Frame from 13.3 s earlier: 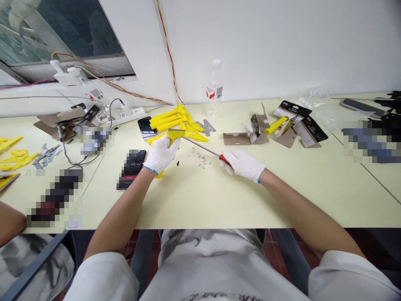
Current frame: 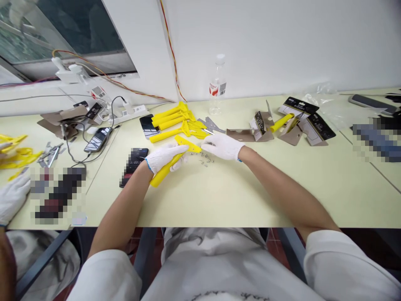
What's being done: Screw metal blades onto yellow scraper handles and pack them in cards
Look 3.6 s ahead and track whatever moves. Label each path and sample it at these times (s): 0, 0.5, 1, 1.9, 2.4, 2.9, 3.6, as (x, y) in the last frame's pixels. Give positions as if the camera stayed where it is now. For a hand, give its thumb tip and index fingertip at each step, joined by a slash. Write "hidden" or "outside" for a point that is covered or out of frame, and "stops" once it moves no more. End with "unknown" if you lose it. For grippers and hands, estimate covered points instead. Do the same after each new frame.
yellow scraper: (283, 121) (283, 121) (283, 121) (285, 122) (286, 122) (262, 96) (216, 130)
black and yellow packaging card: (297, 109) (297, 109) (297, 109) (301, 102) (303, 99) (272, 63) (203, 115)
right hand: (198, 152)/(203, 154) (210, 142)/(211, 146) (207, 132)/(205, 136) unknown

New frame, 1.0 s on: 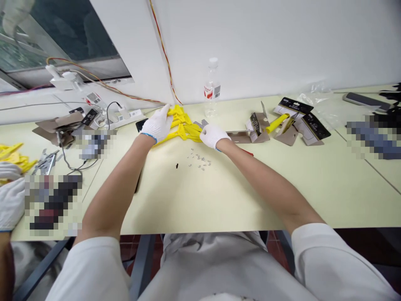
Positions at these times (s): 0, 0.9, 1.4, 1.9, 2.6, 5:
yellow scraper: (280, 121) (282, 122) (282, 123) (256, 99) (211, 134) (193, 150)
black and yellow packaging card: (293, 108) (296, 102) (297, 99) (264, 66) (197, 119) (280, 115)
left hand: (169, 117)/(169, 105) (173, 118)/(173, 110) (174, 119)/(173, 110) (178, 87)/(176, 88) (191, 109)/(186, 121) (192, 135)/(187, 147)

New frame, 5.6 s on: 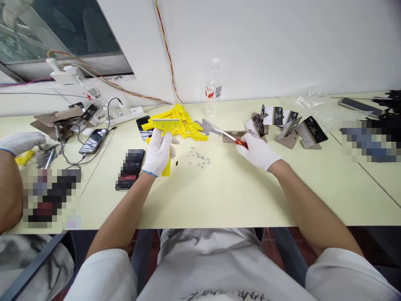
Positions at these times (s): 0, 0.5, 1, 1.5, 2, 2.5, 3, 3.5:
red-handled screwdriver: (234, 139) (212, 153) (210, 155) (211, 155) (213, 157) (213, 152) (212, 156) (213, 157)
yellow scraper: (182, 146) (172, 144) stops
right hand: (238, 146)/(240, 147) (213, 158)/(221, 167) (213, 160)/(221, 167) (213, 159)/(222, 166) (215, 157)/(222, 169) (215, 155)/(220, 161) (215, 154)/(220, 167) (215, 156)/(222, 168)

